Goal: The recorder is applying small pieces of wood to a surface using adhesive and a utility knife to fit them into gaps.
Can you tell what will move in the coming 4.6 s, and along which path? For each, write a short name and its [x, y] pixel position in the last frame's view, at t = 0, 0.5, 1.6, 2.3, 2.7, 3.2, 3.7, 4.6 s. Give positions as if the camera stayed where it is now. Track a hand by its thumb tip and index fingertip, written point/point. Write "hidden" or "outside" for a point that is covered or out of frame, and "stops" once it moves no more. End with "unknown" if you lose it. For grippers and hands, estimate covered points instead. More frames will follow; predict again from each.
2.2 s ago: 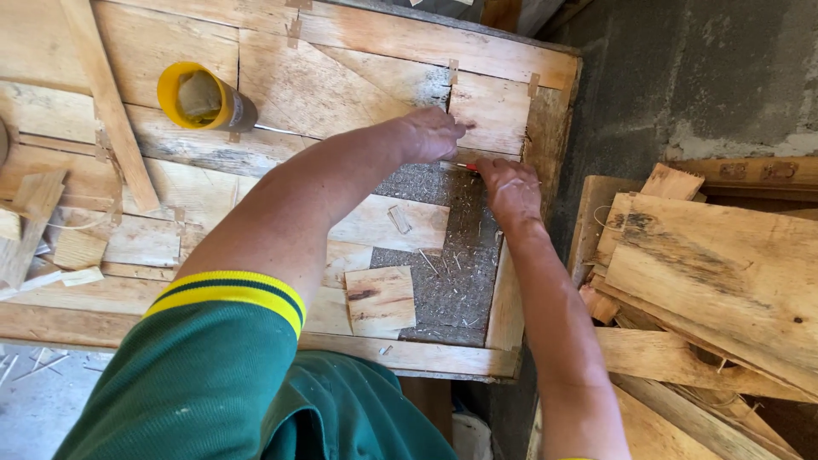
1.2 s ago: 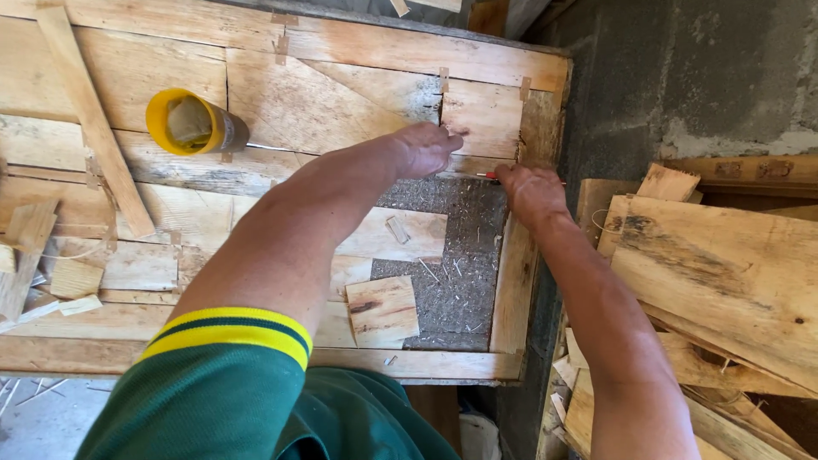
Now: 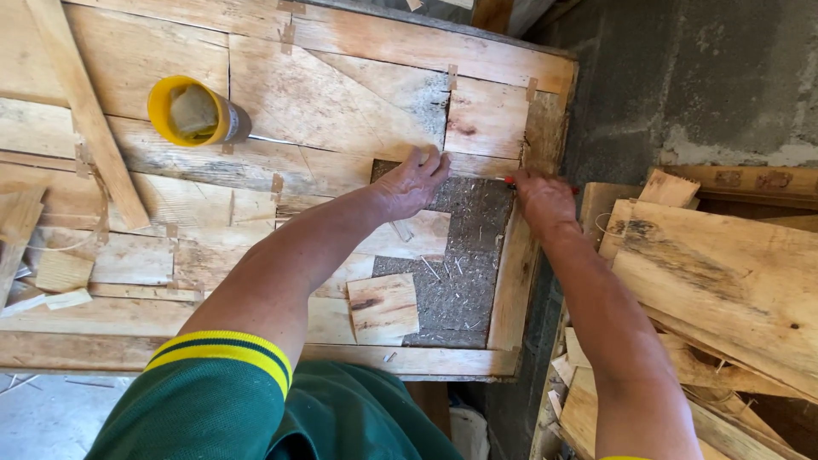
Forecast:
red utility knife: [511, 180] [518, 182] [542, 181] [578, 180] [587, 157] [568, 137] [502, 200] [451, 313]
thin wood sliver: hidden hidden hidden hidden [481, 173] [481, 177] [472, 210] [438, 292]
left hand: [422, 194]/[427, 173] [417, 193]/[422, 176] [417, 194]/[427, 171] [412, 195]/[421, 175] [422, 195]/[445, 172] [426, 193]/[446, 174] [429, 200]/[460, 158] [399, 254]/[411, 243]
right hand: [531, 196]/[520, 179] [533, 191]/[529, 176] [540, 189]/[538, 187] [568, 198]/[568, 195] [562, 173]/[570, 167] [546, 165]/[540, 154] [516, 202]/[506, 190] [462, 314]/[452, 312]

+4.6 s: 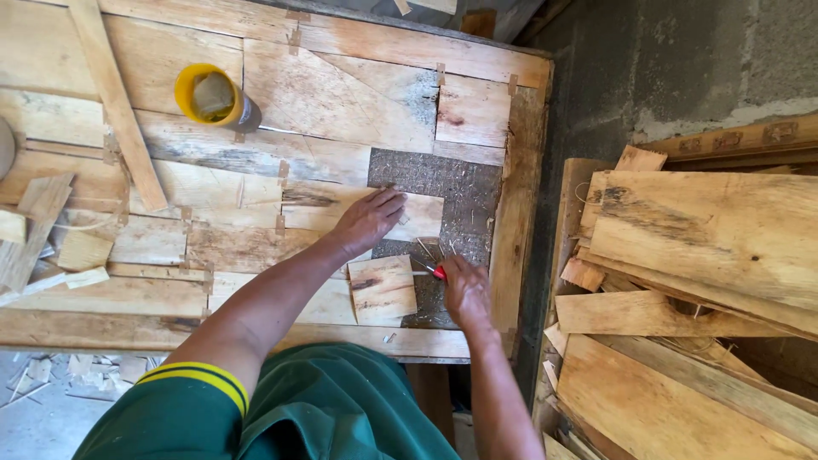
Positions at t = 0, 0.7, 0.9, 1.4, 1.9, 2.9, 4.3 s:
red utility knife: [440, 272] [442, 294] [443, 301] [316, 278] [277, 293] [292, 288] [174, 306]
thin wood sliver: [427, 250] [423, 258] [429, 262] [281, 248] [103, 306] hidden hidden
left hand: [390, 218]/[401, 208] [377, 210]/[379, 206] [371, 233]/[374, 216] [302, 269]/[309, 264] [126, 312]/[97, 306] [66, 280]/[68, 278] outside
right hand: [450, 272]/[441, 271] [423, 295]/[426, 289] [420, 294]/[425, 289] [297, 287]/[300, 283] [268, 306]/[272, 291] [278, 299]/[287, 287] [171, 326]/[175, 303]

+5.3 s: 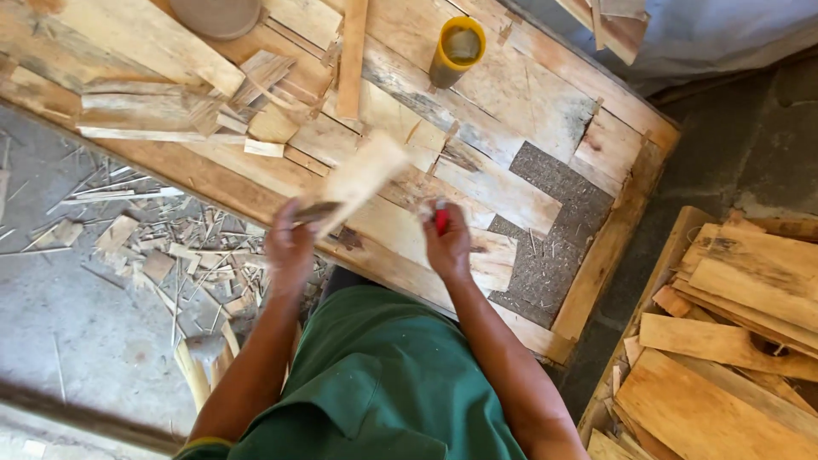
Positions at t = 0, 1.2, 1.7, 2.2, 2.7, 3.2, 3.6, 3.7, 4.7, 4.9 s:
red utility knife: [441, 221] [547, 268] [555, 275] [591, 240] [588, 233] [592, 235] [591, 235] [590, 236] [596, 245] [593, 252]
pale veneer strip with dark stains: [362, 180] [485, 229] [505, 231] [542, 197] [540, 191] [544, 192] [545, 193] [544, 194] [559, 204] [561, 210]
small dark wood chip: [316, 211] [413, 194] [380, 234] stops
left hand: [311, 222]/[296, 199] [423, 206]/[424, 208] [474, 228]/[475, 220] [518, 194]/[521, 183] [518, 195]/[526, 173] [517, 197]/[526, 174] [521, 197]/[528, 175] [526, 200]/[529, 177] [542, 210]/[540, 189] [538, 207]/[536, 200]
right hand: [424, 219]/[432, 206] [533, 251]/[548, 242] [547, 257]/[563, 259] [581, 231]/[593, 228] [580, 230]/[585, 227] [582, 231]/[597, 222] [582, 232]/[600, 225] [580, 233]/[598, 225] [585, 241]/[606, 233] [580, 245]/[599, 235]

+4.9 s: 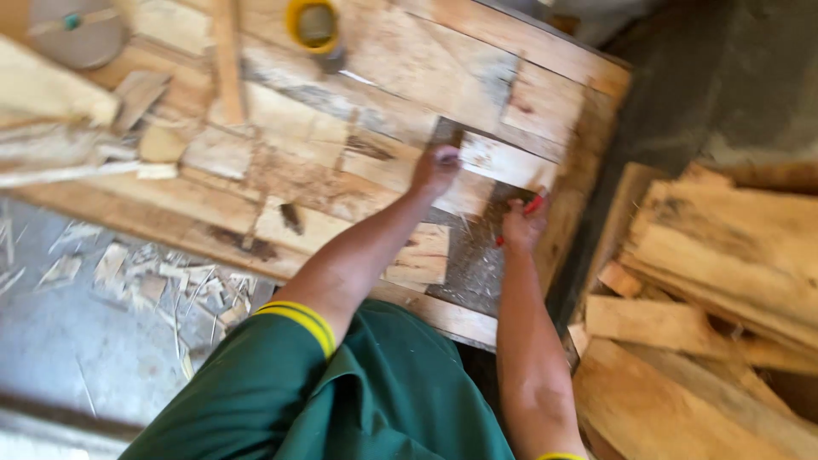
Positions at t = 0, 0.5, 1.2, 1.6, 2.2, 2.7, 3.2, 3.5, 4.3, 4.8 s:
red utility knife: [532, 206] [490, 235] [293, 244] [291, 227] [296, 218] [302, 221] [312, 229] [330, 222] [428, 230] [495, 242]
pale veneer strip with dark stains: [507, 161] [432, 171] [338, 176] stops
yellowish grained veneer strip: hidden hidden hidden hidden hidden outside outside [102, 122] [363, 194] [436, 198]
left hand: [460, 163]/[458, 155] [366, 175]/[366, 176] [114, 165]/[113, 162] outside outside outside outside [62, 164]/[43, 155] [303, 187]/[307, 171] [388, 189]/[388, 175]
right hand: [515, 200]/[539, 185] [476, 229]/[497, 209] [283, 248]/[285, 227] [280, 235]/[282, 216] [287, 224]/[288, 213] [292, 227]/[292, 217] [301, 235]/[302, 227] [319, 229]/[319, 227] [409, 215]/[425, 197] [479, 223]/[489, 224]

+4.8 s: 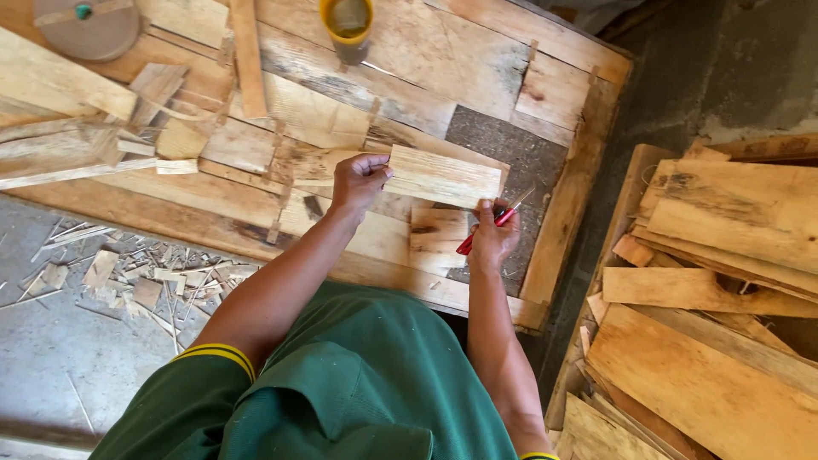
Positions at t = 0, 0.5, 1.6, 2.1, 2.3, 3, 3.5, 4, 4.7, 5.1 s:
red utility knife: [502, 218] [566, 186] [564, 179] [563, 179] [562, 181] [564, 182] [562, 182] [566, 184] [571, 181] [570, 177]
yellowish grained veneer strip: [442, 178] [521, 148] stops
left hand: [394, 170]/[392, 157] [482, 135]/[480, 126] [487, 132]/[486, 124] [486, 133]/[484, 125] [487, 133]/[484, 125] [488, 133]/[485, 125] [487, 134]/[485, 126] [487, 134]/[484, 127] [490, 131]/[488, 125] [482, 133]/[484, 133]
right hand: [485, 200]/[495, 202] [551, 179]/[559, 174] [552, 176]/[563, 169] [551, 176]/[561, 170] [550, 177]/[560, 171] [550, 178]/[560, 171] [548, 178]/[561, 172] [552, 177]/[565, 172] [555, 174]/[562, 175] [552, 169]/[564, 171]

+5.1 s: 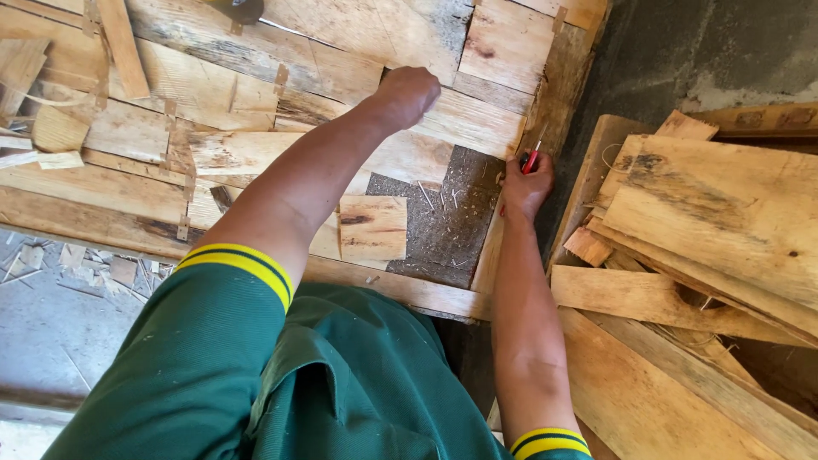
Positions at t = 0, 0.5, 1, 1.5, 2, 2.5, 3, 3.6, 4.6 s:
red utility knife: [530, 161] [467, 151] [436, 126] [435, 126] [433, 125] [436, 128] [452, 132] [482, 143] [503, 146]
right hand: [509, 151]/[525, 153] [472, 157]/[470, 138] [444, 135]/[437, 120] [452, 134]/[437, 119] [461, 136]/[433, 117] [465, 136]/[432, 118] [484, 142]/[450, 123] [509, 150]/[476, 134] [513, 156]/[498, 145]

